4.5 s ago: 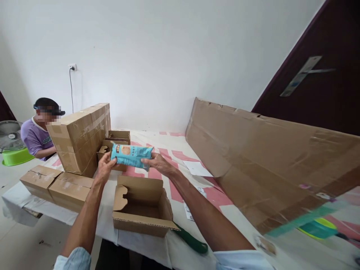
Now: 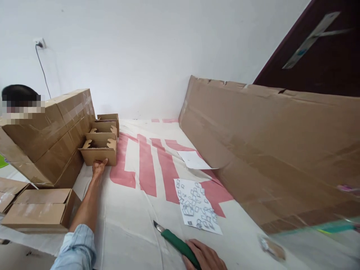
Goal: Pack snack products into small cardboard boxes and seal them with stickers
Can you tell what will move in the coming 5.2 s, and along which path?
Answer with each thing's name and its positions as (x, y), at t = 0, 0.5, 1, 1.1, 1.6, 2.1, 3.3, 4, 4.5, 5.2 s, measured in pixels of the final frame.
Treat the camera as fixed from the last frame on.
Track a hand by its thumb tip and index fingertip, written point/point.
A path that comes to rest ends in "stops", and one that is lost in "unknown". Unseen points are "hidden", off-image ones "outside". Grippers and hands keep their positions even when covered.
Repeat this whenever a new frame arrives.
small taped cardboard box: (43, 210) (43, 210) (43, 210) (43, 210) (89, 231) (119, 228) (101, 234) (91, 246) (96, 247) (97, 247)
left hand: (105, 160)/(102, 161) (112, 152)/(110, 153) (95, 243)/(102, 196) (66, 241)/(78, 193) (94, 248)/(98, 203) (86, 262)/(90, 208) (89, 269)/(81, 222) outside/(87, 234) outside/(91, 232) outside/(92, 232)

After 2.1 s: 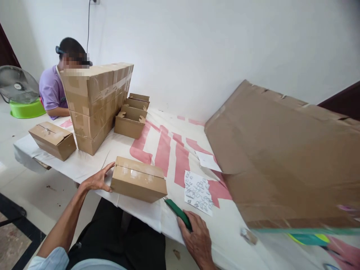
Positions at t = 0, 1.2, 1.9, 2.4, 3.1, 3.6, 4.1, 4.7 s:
small taped cardboard box: (138, 180) (132, 175) (129, 177) (132, 179) stops
left hand: (113, 191)/(116, 162) (119, 193)/(119, 164) (125, 197)/(125, 171) (130, 199)/(129, 170) (131, 199)/(130, 171) (131, 199)/(130, 168) (130, 198)/(133, 170) (127, 199)/(132, 171)
right hand: (179, 218)/(182, 211) (169, 192)/(169, 183) (135, 171)/(128, 169) (133, 167)/(128, 170) (134, 168)/(131, 171) (135, 167)/(130, 171) (140, 166)/(133, 169) (139, 167)/(131, 168)

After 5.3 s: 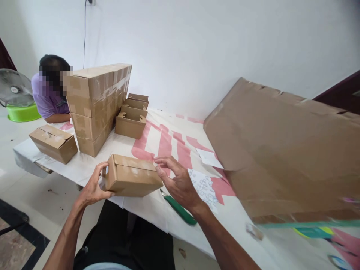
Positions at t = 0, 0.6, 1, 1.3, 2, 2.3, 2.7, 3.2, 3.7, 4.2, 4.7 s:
small taped cardboard box: (133, 176) (119, 176) (126, 175) (127, 175) (134, 176) (134, 178) (139, 179) (140, 180) (138, 180) (141, 178) (143, 174)
green utility knife: (178, 208) (178, 208) (178, 208) (178, 208) (178, 208) (178, 208) (175, 203) (150, 176) (140, 170) (151, 168) (182, 200)
left hand: (112, 192)/(109, 165) (98, 186)/(92, 161) (92, 181)/(91, 161) (92, 179)/(90, 160) (110, 187)/(104, 161) (114, 187)/(108, 168) (117, 187)/(114, 173) (122, 188)/(121, 169) (122, 189)/(121, 170) (121, 184)/(120, 167) (122, 184)/(121, 159)
right hand: (158, 167)/(155, 165) (155, 193)/(152, 184) (153, 196)/(150, 187) (151, 190)/(148, 177) (158, 186)/(151, 178) (162, 189)/(157, 182) (177, 205)/(176, 203) (156, 175)/(152, 178) (143, 169)/(144, 175) (151, 165)/(160, 173) (182, 201)/(180, 198)

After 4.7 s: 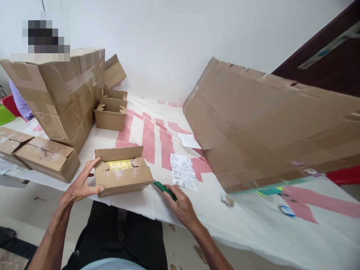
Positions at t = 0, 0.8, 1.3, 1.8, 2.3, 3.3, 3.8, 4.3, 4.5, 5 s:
small taped cardboard box: (123, 173) (123, 176) (123, 176) (121, 177) (121, 178) (123, 182) (128, 186) stops
yellow snack box: (120, 164) (120, 164) (120, 164) (120, 164) (120, 168) (123, 165) (132, 154) (122, 122) (123, 126) (121, 134)
green utility knife: (164, 189) (167, 196) (169, 202) stops
left hand: (103, 186)/(101, 159) (102, 182)/(98, 157) (106, 195)/(97, 157) (109, 189)/(99, 156) (112, 190)/(100, 156) (103, 176)/(98, 156) (105, 165)/(101, 145) (112, 128)/(106, 116) (114, 134)/(111, 123) (114, 139)/(111, 134)
right hand: (165, 189)/(163, 186) (146, 188)/(143, 192) (141, 195)/(138, 194) (137, 175)/(136, 174) (134, 168)/(129, 169) (132, 160)/(127, 153) (146, 141)/(147, 136) (137, 122)/(136, 110) (133, 126)/(132, 117) (131, 135)/(127, 128)

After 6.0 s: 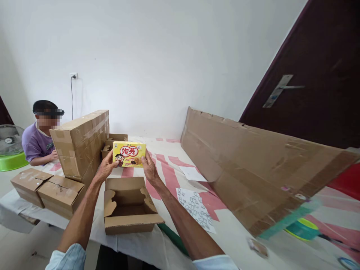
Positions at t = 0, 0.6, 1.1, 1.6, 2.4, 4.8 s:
small taped cardboard box: (129, 208) (129, 208) (133, 203) (133, 201) (132, 195) (119, 153)
yellow snack box: (129, 154) (125, 161) (117, 170) (116, 164) (115, 162) hidden
left hand: (121, 161)/(118, 149) (117, 167)/(114, 159) (111, 168)/(111, 168) (109, 166)/(106, 165) (100, 178)/(100, 176) (128, 164)/(122, 166)
right hand: (141, 155)/(142, 145) (135, 174)/(137, 159) (141, 187)/(140, 192) (145, 189)/(150, 199) (143, 183)/(151, 192) (183, 241)/(183, 233)

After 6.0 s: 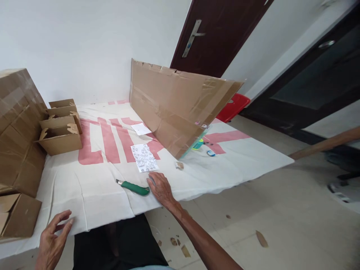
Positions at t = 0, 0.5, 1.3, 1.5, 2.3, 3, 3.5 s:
small taped cardboard box: (18, 217) (18, 217) (23, 221) (78, 205) (104, 197) (115, 191) (109, 194)
left hand: (72, 221)/(69, 214) (20, 241)/(18, 232) (35, 227)/(46, 193) (92, 218)/(91, 187) (75, 234)/(67, 197) (94, 229)/(76, 198) (105, 224)/(86, 197)
right hand: (148, 179)/(147, 177) (140, 201)/(141, 193) (159, 199)/(157, 192) (160, 199)/(158, 192) (132, 198)/(129, 189) (135, 188)/(133, 181) (88, 212)/(85, 219)

